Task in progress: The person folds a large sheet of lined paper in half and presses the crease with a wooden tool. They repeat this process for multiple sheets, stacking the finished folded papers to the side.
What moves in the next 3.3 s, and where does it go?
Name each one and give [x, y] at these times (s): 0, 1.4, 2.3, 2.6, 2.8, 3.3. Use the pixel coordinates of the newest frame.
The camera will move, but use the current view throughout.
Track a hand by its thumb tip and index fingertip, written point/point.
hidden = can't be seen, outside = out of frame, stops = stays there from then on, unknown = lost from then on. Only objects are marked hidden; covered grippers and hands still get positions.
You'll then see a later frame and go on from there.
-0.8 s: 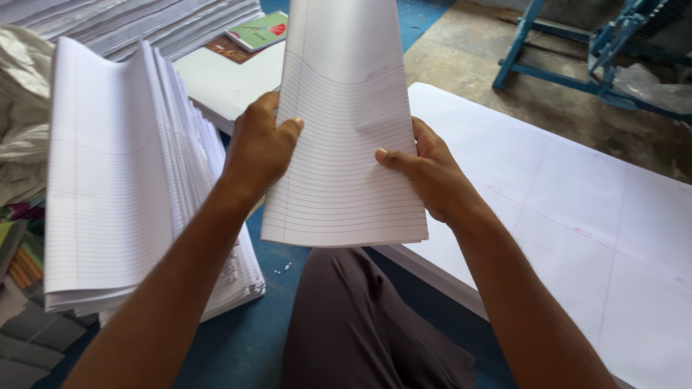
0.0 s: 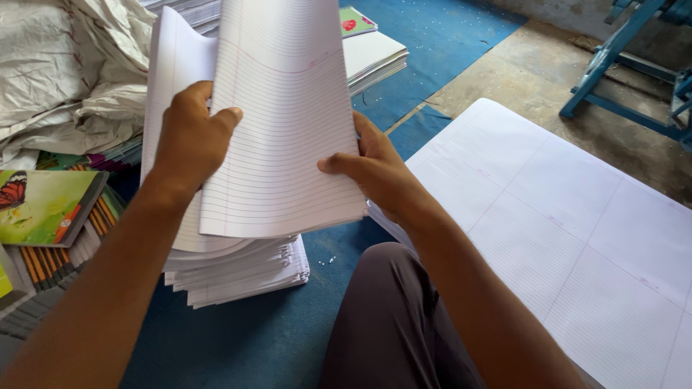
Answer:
folded bundle of lined paper: [283, 108] [198, 132] stops
left hand: [237, 109]/[230, 104] [165, 150]/[148, 134] [187, 144]/[158, 103] [270, 121]/[269, 100] [337, 115]/[338, 109] [462, 164]/[461, 164]
right hand: [323, 163]/[332, 115] [232, 199]/[252, 155] [267, 160]/[279, 148] [344, 150]/[351, 140] [395, 156]/[399, 149] [495, 199]/[495, 196]

